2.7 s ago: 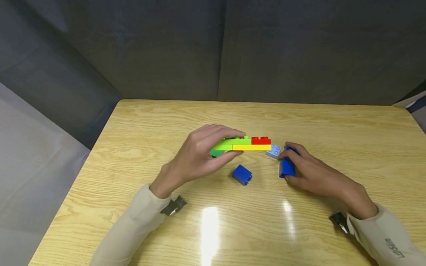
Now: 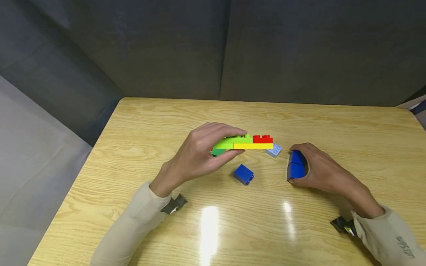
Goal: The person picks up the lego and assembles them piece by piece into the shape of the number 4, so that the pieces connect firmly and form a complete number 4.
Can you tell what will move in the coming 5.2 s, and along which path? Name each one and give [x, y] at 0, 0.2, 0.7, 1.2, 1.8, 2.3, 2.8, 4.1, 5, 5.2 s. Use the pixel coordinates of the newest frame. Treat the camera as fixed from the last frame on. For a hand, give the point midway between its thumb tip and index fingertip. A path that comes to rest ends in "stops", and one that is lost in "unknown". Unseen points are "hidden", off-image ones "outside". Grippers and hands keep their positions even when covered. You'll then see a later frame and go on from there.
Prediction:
lime, yellow and red lego bar: [244, 143] [243, 143] [243, 143] [242, 142] [238, 140] [240, 142] [241, 144] [241, 142] [240, 148] [243, 153]
tall blue lego brick: [296, 171] [297, 172] [295, 166] [294, 158] [283, 177] [272, 184] [272, 186] [270, 183] [270, 190] [271, 198]
tall blue lego brick: [297, 157] [298, 159] [297, 151] [297, 141] [283, 153] [269, 159] [268, 161] [265, 159] [263, 164] [265, 171]
left hand: [248, 144] [247, 144] [247, 144] [246, 143] [246, 139] [250, 141] [250, 144] [250, 142] [249, 149] [251, 153]
right hand: [292, 165] [292, 167] [292, 158] [294, 148] [284, 160] [279, 165] [278, 169] [277, 166] [276, 171] [276, 174]

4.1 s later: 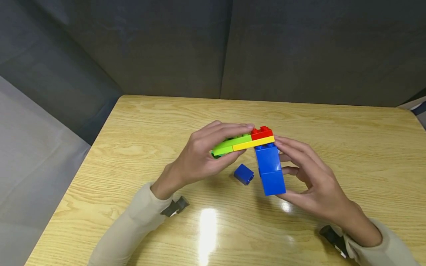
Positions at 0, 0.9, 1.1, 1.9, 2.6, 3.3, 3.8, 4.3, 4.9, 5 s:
lime, yellow and red lego bar: [244, 142] [242, 148] [245, 153] [248, 157] [249, 158] [250, 160] [253, 151] [251, 147] [247, 145] [246, 145]
tall blue lego brick: [273, 183] [273, 190] [274, 199] [275, 204] [277, 206] [278, 209] [294, 195] [295, 186] [295, 180] [295, 180]
tall blue lego brick: [268, 159] [266, 164] [268, 171] [271, 177] [272, 179] [274, 181] [276, 164] [275, 160] [275, 154] [275, 152]
left hand: [253, 142] [251, 148] [253, 153] [257, 158] [259, 161] [261, 162] [262, 155] [259, 148] [259, 143] [258, 143]
right hand: [280, 166] [279, 171] [279, 174] [275, 181] [274, 184] [274, 185] [284, 185] [292, 180] [298, 175] [298, 174]

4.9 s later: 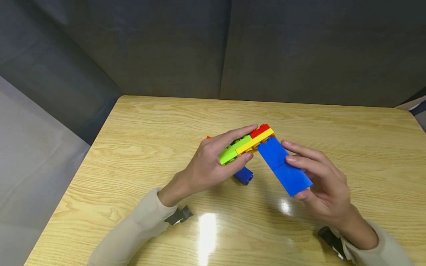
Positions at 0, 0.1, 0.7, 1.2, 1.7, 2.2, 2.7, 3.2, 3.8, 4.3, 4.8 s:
lime, yellow and red lego bar: [246, 145] [245, 145] [241, 146] [242, 148] [252, 158] [277, 139] [278, 139] [277, 140] [275, 141] [273, 141] [265, 148]
tall blue lego brick: [294, 180] [294, 179] [290, 179] [279, 188] [269, 199] [284, 184] [286, 184] [284, 185] [283, 186] [282, 186] [280, 189]
tall blue lego brick: [274, 154] [274, 152] [270, 152] [268, 160] [270, 176] [289, 162] [290, 162] [288, 163] [287, 164] [286, 164] [282, 168]
tall green lego brick: hidden hidden hidden hidden hidden [219, 148] [219, 150] [219, 151] [229, 145] [232, 132] [230, 122]
left hand: [258, 143] [257, 143] [254, 144] [256, 146] [259, 154] [239, 143] [228, 149] [226, 151] [235, 147] [239, 134] [236, 122]
right hand: [297, 175] [296, 174] [294, 174] [286, 172] [276, 160] [297, 148] [297, 147] [296, 147] [294, 148] [293, 148] [285, 152]

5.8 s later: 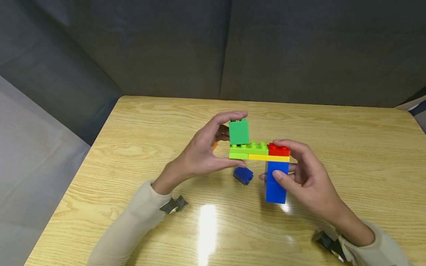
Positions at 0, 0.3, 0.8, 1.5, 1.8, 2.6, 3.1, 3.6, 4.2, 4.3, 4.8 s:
lime, yellow and red lego bar: [260, 152] [258, 154] [257, 158] [258, 158] [258, 159] [257, 159] [257, 157] [257, 157] [258, 160] stops
tall blue lego brick: [276, 193] [276, 195] [275, 199] stops
tall blue lego brick: [278, 171] [277, 173] [276, 176] stops
tall green lego brick: [239, 132] [238, 135] [236, 139] [234, 138] [235, 140] [235, 141] [235, 138] [235, 139] [236, 144] stops

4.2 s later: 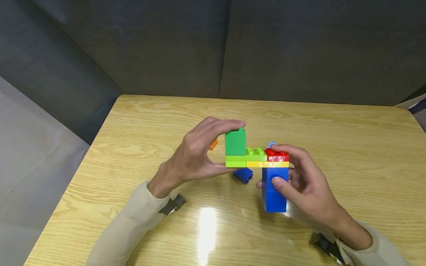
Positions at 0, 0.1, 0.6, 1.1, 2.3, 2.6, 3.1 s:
lime, yellow and red lego bar: [257, 159] [258, 160] [259, 159] [262, 165] [272, 154] [272, 154] hidden
tall blue lego brick: [276, 177] [276, 179] [276, 178] [278, 185] [285, 175] [286, 175] hidden
tall green lego brick: [236, 143] [236, 143] [238, 142] [243, 148] [254, 133] [254, 133] hidden
left hand: [247, 148] [248, 148] [250, 146] [254, 152] [231, 127] [226, 134] unknown
right hand: [277, 162] [278, 163] [279, 163] [275, 169] [285, 156] [285, 157] unknown

